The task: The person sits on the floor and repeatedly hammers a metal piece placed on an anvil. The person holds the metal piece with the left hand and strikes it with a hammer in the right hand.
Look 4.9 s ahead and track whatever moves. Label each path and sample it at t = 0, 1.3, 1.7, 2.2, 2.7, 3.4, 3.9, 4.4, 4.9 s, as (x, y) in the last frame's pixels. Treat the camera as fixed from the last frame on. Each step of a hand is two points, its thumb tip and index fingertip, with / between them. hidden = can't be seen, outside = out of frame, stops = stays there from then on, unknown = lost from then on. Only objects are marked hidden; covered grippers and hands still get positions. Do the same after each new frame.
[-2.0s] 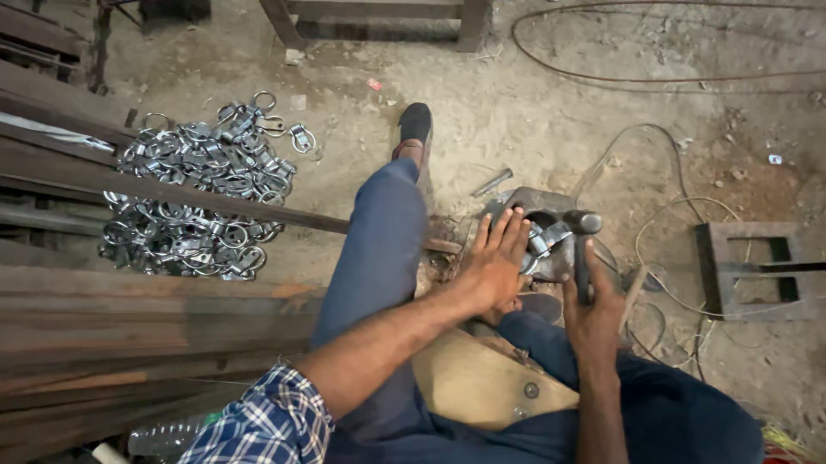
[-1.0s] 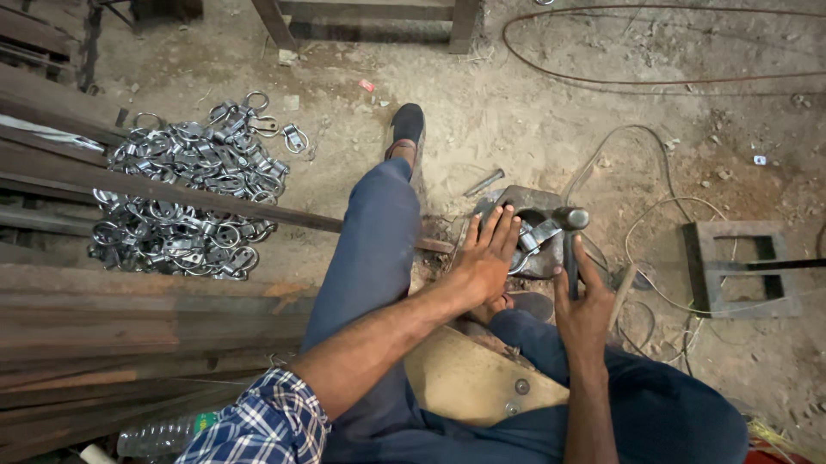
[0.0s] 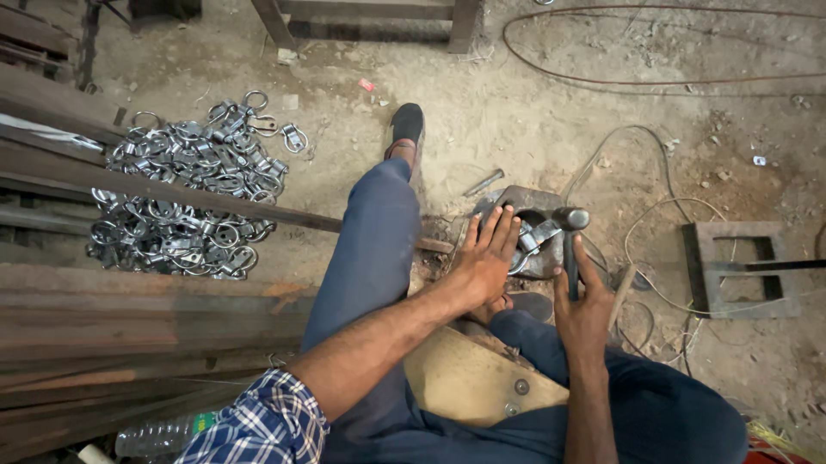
hammer with dark metal handle: (569, 247) (569, 248) (569, 248) (569, 248) (568, 247) (568, 246) (568, 247) (583, 244) (592, 229)
left hand: (502, 271)/(514, 218) (501, 272)/(514, 217) (500, 269)/(514, 219) (512, 283)/(514, 220) (519, 279)/(515, 218) (512, 264)/(514, 218) (520, 276)/(513, 218) stops
right hand: (559, 270)/(578, 238) (558, 271)/(578, 240) (558, 269)/(578, 238) (558, 269)/(578, 240) (558, 270)/(579, 238) (558, 268)/(579, 237) (557, 269)/(577, 238) (576, 261)/(594, 228) (599, 251)/(627, 216)

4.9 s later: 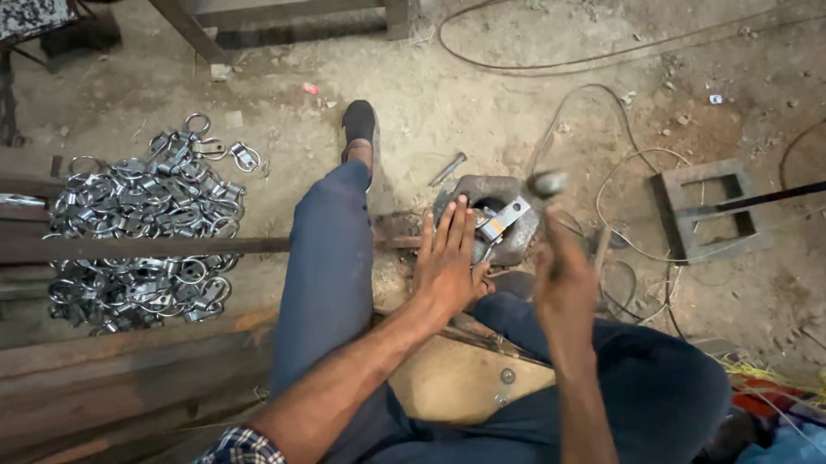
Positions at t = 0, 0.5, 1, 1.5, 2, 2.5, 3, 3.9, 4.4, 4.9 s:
hammer with dark metal handle: (549, 217) (563, 224) (538, 223) (541, 233) (552, 233) (574, 235) (547, 230) (545, 226) (546, 233) (559, 220)
left hand: (488, 266)/(467, 210) (489, 263)/(470, 207) (488, 265)/(470, 210) (490, 266)/(472, 210) (480, 253)/(494, 218) (459, 247)/(468, 217) (485, 257)/(473, 209) (492, 253)/(473, 203) (492, 256)/(468, 203) (493, 255)/(466, 204)
right hand: (559, 238)/(580, 198) (558, 251)/(572, 209) (534, 257)/(545, 214) (536, 260)/(550, 216) (546, 257)/(561, 219) (564, 259)/(583, 223) (544, 257)/(553, 220) (540, 256)/(554, 215) (540, 257)/(555, 218) (549, 254)/(568, 210)

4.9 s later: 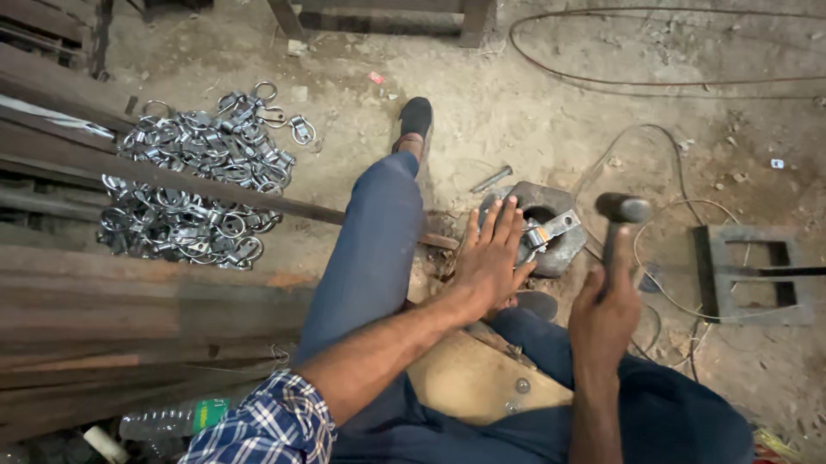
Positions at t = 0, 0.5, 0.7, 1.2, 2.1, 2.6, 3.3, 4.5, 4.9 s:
hammer with dark metal handle: (614, 238) (592, 244) (633, 247) (586, 240) (582, 245) (575, 242) (568, 242) (573, 246) (574, 245)
right hand: (597, 270)/(626, 230) (581, 269)/(603, 234) (615, 277)/(647, 241) (577, 269)/(598, 231) (571, 266)/(594, 229) (557, 266)/(588, 226) stops

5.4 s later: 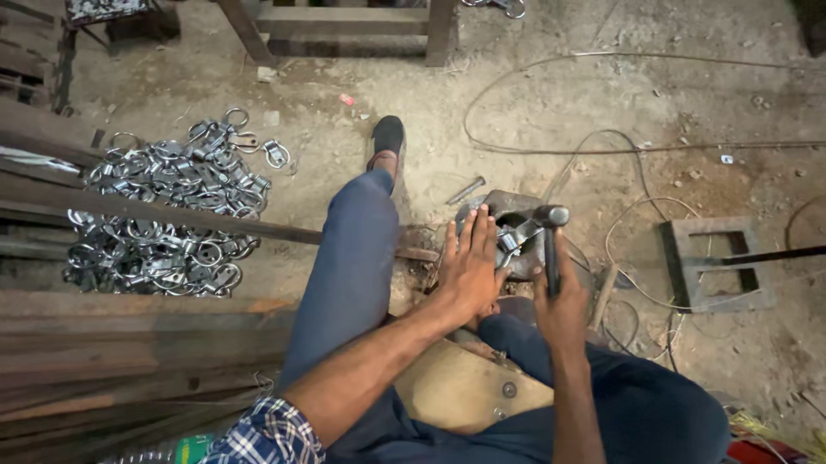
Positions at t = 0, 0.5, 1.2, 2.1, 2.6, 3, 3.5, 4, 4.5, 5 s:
hammer with dark metal handle: (550, 246) (550, 245) (598, 241) (601, 232) (565, 235) (592, 238) (569, 253) (579, 259) (617, 257) (636, 262)
right hand: (539, 271)/(561, 231) (541, 270)/(562, 227) (581, 263)/(609, 229) (582, 261)/(609, 223) (558, 269)/(579, 227) (572, 274)/(601, 233) (556, 275)/(584, 240) (573, 282)/(577, 254) (610, 252)/(632, 239) (635, 262)/(656, 247)

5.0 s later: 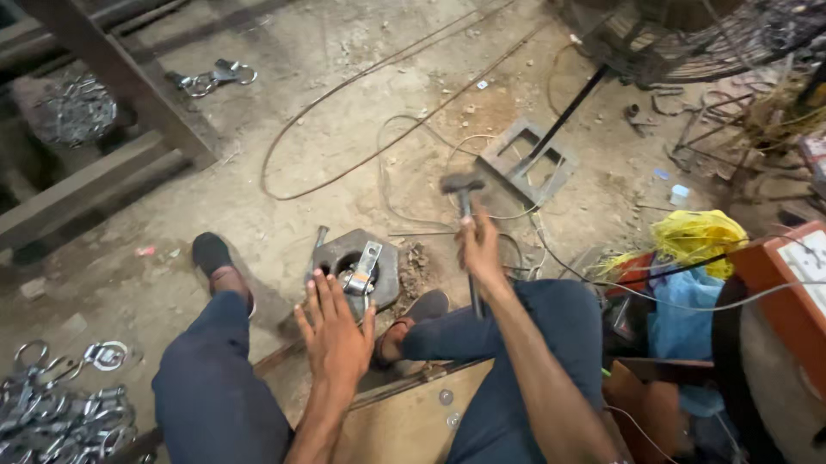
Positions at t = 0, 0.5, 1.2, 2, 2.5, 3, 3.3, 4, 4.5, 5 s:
hammer with dark metal handle: (466, 219) (431, 231) (461, 268) (517, 244) (438, 290) (442, 296) (412, 309) (398, 286) (396, 290) (405, 293)
right hand: (465, 221)/(471, 198) (431, 246)/(427, 216) (455, 262)/(478, 244) (514, 241)/(517, 231) (437, 302)/(438, 283) (441, 322)/(447, 283) (408, 332)/(407, 292) (409, 320)/(402, 276) (407, 311)/(400, 273) (407, 312)/(408, 272)

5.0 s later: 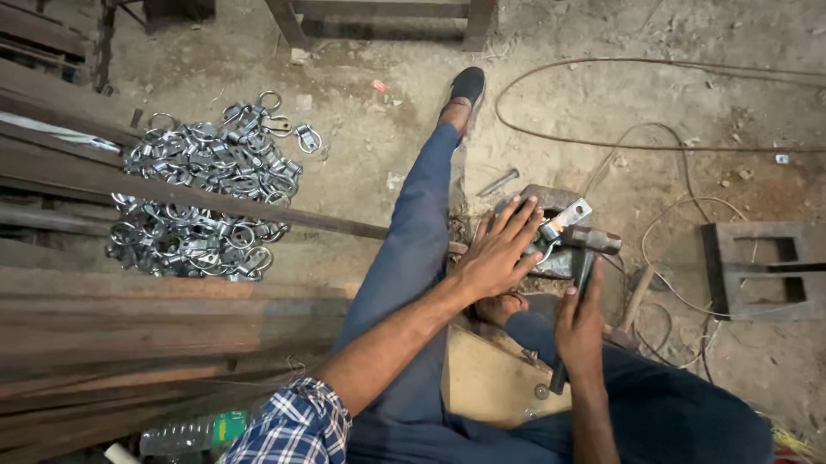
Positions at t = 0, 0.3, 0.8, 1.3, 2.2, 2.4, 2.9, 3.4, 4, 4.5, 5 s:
right hand: (571, 289)/(601, 259) (573, 289)/(601, 260) (574, 290)/(603, 260) (575, 290)/(601, 261) (574, 289)/(598, 266) (575, 289)/(596, 266) (575, 290)/(592, 269) stops

